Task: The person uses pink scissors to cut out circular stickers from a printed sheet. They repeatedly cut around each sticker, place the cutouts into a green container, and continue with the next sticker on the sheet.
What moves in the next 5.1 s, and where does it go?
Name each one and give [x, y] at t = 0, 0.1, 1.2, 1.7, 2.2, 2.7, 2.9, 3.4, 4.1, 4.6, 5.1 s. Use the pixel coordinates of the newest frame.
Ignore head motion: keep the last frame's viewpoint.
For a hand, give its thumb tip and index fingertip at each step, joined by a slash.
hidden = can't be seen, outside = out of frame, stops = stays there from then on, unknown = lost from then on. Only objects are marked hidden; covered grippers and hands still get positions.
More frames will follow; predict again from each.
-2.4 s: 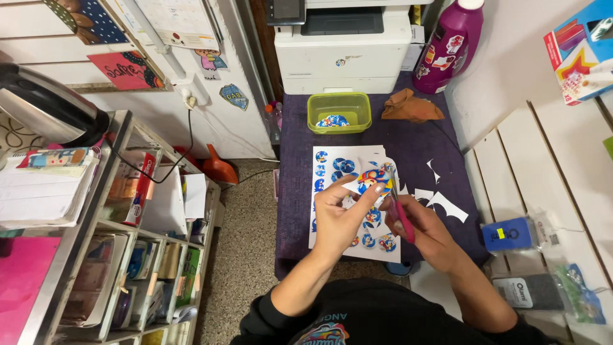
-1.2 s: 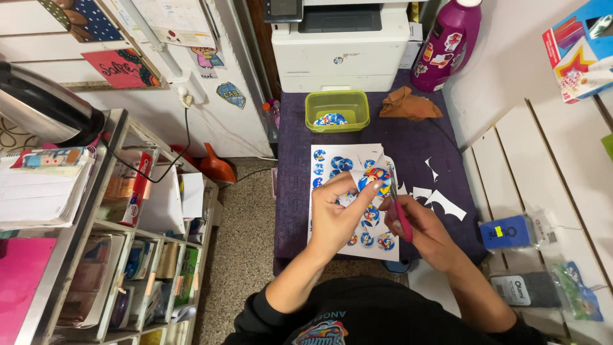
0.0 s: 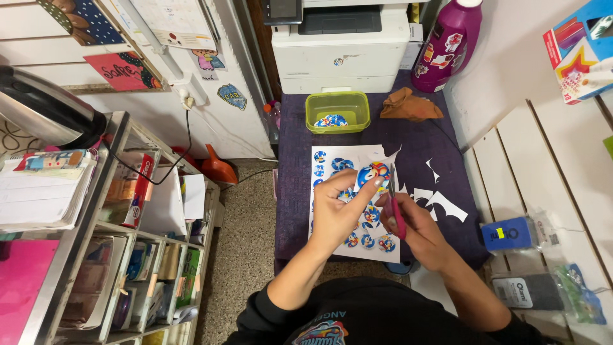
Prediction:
round blue cartoon sticker: [374, 176] [374, 176] [369, 178] [368, 170] [372, 179] [373, 178] [370, 178] [369, 160] [375, 168] [369, 168] [371, 171]
left hand: [378, 183]/[379, 189] [378, 183]/[377, 189] [364, 183]/[365, 188] [370, 182]/[369, 179] [375, 185]/[374, 192] [377, 182]/[376, 192] [371, 184]/[369, 191] [369, 163]/[373, 164] [375, 172]/[376, 177] [375, 172]/[377, 180] [379, 178]/[379, 184]

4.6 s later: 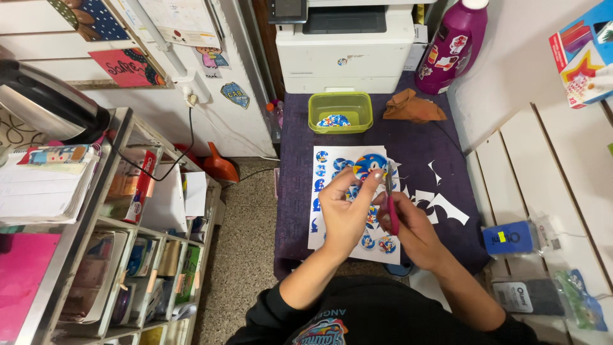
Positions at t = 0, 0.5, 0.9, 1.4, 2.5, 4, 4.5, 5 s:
pink-handled scissors: [391, 198] [395, 197] [394, 199] [402, 198] [400, 195] [405, 197] [403, 193] [413, 187]
round blue cartoon sticker: [372, 168] [373, 171] [371, 171] [383, 170] [381, 166] [386, 172] [384, 169] [401, 158]
left hand: [377, 172]/[380, 180] [381, 179]/[381, 184] [371, 180]/[370, 186] [387, 174]/[386, 178] [381, 172]/[379, 176] [389, 175]/[387, 178] [386, 171]/[382, 176] [392, 166]/[389, 159]
right hand: [388, 216]/[376, 204] [392, 215]/[380, 203] [392, 217]/[382, 204] [398, 216]/[385, 203] [395, 212]/[381, 200] [399, 215]/[386, 203] [400, 211]/[388, 199] [408, 200]/[400, 191]

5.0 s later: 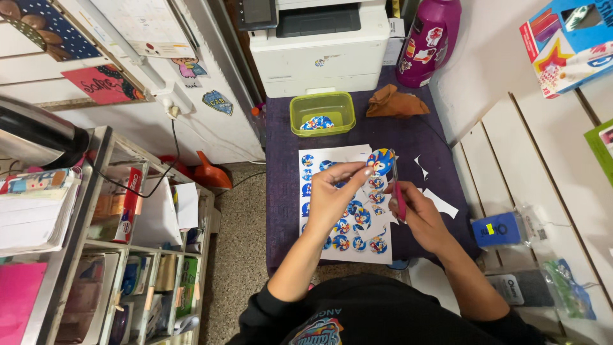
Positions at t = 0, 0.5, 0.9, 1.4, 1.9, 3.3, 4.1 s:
pink-handled scissors: [397, 188] [415, 191] [414, 172] [345, 155] [336, 144] [389, 175] [407, 158]
round blue cartoon sticker: [381, 162] [382, 165] [366, 165] [321, 174] [320, 149] hidden hidden
left hand: [373, 171]/[370, 163] [378, 167]/[376, 165] [360, 169]/[359, 166] [318, 180]/[318, 178] [310, 193]/[308, 191] [316, 189]/[307, 185] [352, 180]/[345, 179]
right hand: [393, 202]/[385, 193] [410, 197]/[405, 198] [390, 181]/[396, 170] [329, 172]/[336, 160] [328, 156]/[334, 146] [372, 188]/[378, 178] [390, 170]/[391, 157]

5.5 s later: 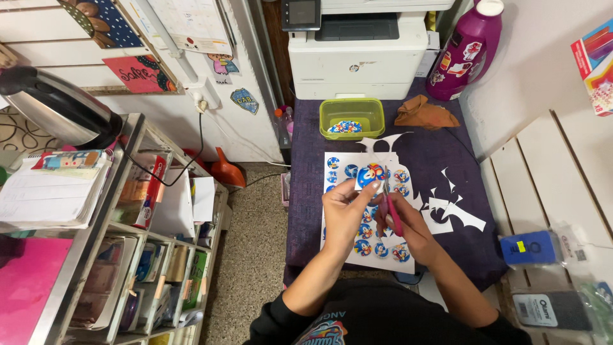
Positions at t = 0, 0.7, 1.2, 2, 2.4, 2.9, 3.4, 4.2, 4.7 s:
pink-handled scissors: [389, 201] [401, 204] [403, 201] [408, 203] [408, 202] [406, 202] [409, 203] [401, 197] [405, 197]
round blue cartoon sticker: [371, 176] [382, 180] [385, 177] [391, 180] [390, 181] [386, 179] [387, 179] [385, 169] [385, 175]
left hand: [385, 183]/[380, 179] [395, 186]/[393, 181] [398, 183]/[394, 176] [404, 181]/[401, 179] [404, 182]/[400, 182] [393, 181]/[392, 181] [393, 181]/[393, 180] [397, 169]/[397, 173] [390, 178]/[388, 180]
right hand: [389, 217]/[374, 203] [399, 220]/[379, 210] [402, 217]/[387, 206] [405, 219]/[388, 207] [409, 220]/[394, 208] [407, 221]/[395, 209] [409, 220]/[393, 210] [398, 213]/[386, 201] [404, 212]/[390, 202]

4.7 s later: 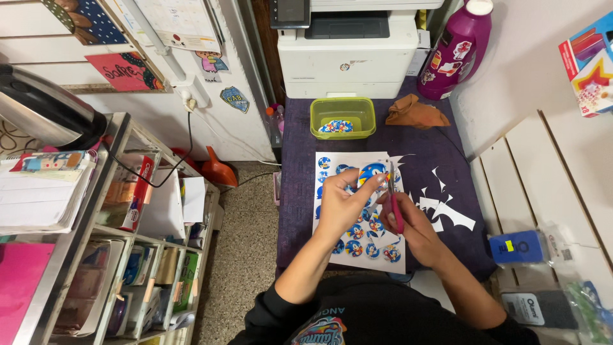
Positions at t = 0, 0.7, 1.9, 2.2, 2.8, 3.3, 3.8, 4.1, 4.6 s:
pink-handled scissors: [394, 197] [392, 199] [393, 199] [394, 201] [395, 195] [403, 206] [402, 205] stops
left hand: [378, 179]/[376, 181] [381, 176]/[379, 179] [381, 177]/[379, 179] [382, 178]/[380, 181] [374, 173]/[372, 175] [388, 190]/[385, 189] [386, 189]/[384, 188] [387, 189]/[384, 188] [380, 181]/[379, 181]
right hand: [392, 213]/[379, 202] [390, 215]/[378, 203] [390, 215]/[377, 204] [393, 217]/[380, 208] [393, 212]/[382, 203] [404, 222]/[388, 212] [403, 222]/[387, 211] [402, 221]/[386, 213] [398, 219]/[385, 212]

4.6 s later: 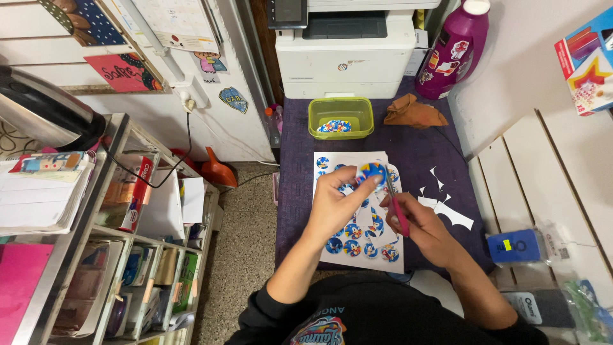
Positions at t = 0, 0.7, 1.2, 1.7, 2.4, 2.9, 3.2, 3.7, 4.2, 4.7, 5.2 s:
pink-handled scissors: [396, 201] [395, 202] [393, 203] [395, 202] [393, 201] [397, 199] [398, 200] [399, 199] [384, 196] stops
right hand: [394, 218]/[382, 211] [393, 220]/[378, 209] [393, 218]/[378, 208] [392, 217]/[379, 205] [392, 217]/[380, 205] [395, 217]/[382, 206] [396, 217]/[384, 205] [395, 215]/[383, 206] [382, 211]/[369, 203] stops

